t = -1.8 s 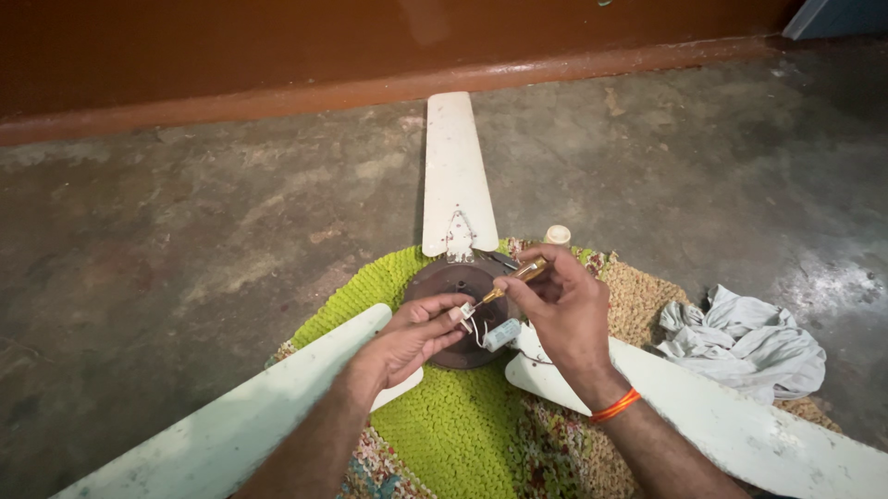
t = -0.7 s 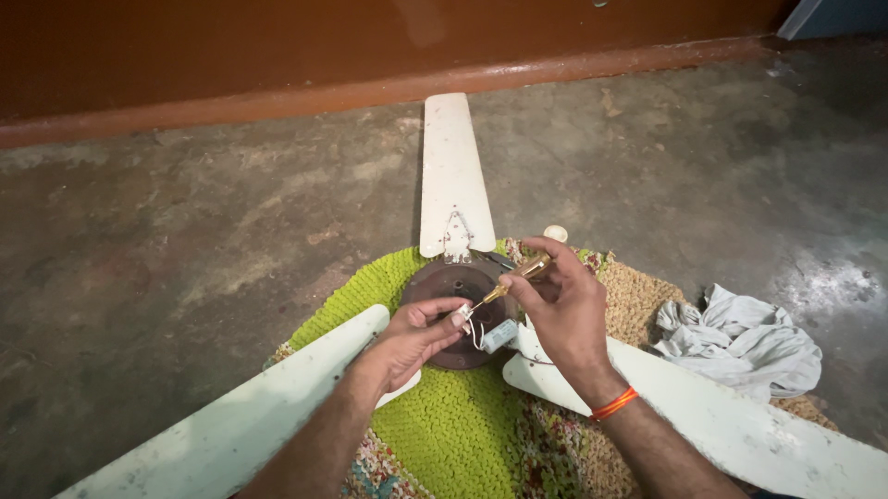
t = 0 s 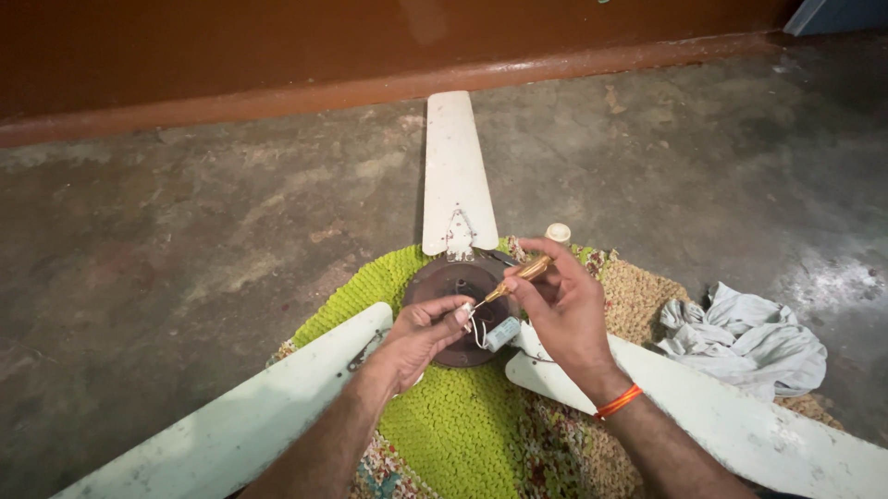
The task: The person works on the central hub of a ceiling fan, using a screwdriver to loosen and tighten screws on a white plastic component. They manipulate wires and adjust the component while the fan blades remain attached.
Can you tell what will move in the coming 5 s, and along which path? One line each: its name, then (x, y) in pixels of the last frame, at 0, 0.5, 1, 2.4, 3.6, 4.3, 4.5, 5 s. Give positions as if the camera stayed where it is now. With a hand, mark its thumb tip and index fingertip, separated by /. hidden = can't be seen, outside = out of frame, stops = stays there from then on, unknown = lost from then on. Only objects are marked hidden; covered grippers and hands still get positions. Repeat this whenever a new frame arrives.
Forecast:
right hand: (512, 283)/(519, 243) (506, 283)/(518, 235) (515, 278)/(526, 230) (508, 284)/(518, 243) (517, 279)/(538, 236) (509, 287)/(525, 243) (509, 288)/(526, 246) (504, 291)/(521, 255)

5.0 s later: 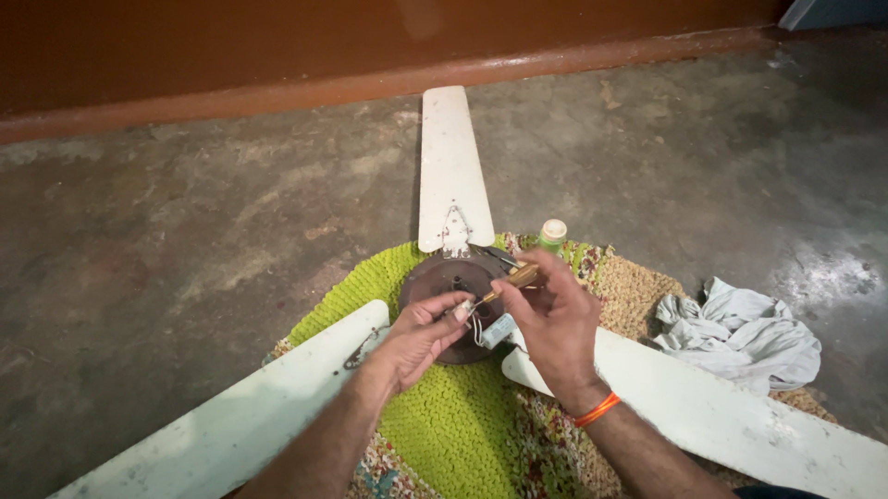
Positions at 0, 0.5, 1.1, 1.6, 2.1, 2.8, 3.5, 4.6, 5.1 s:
amber-handled screwdriver: (506, 284) (508, 282) (513, 280) (515, 281) (513, 280) (514, 279) (509, 277) (515, 318) (530, 305)
right hand: (500, 288)/(517, 251) (504, 287)/(515, 251) (508, 281)/(522, 243) (514, 280)/(528, 242) (506, 282)/(523, 237) (514, 277)/(528, 234) (512, 278)/(518, 244) (480, 327)/(480, 312) (500, 305)/(505, 319)

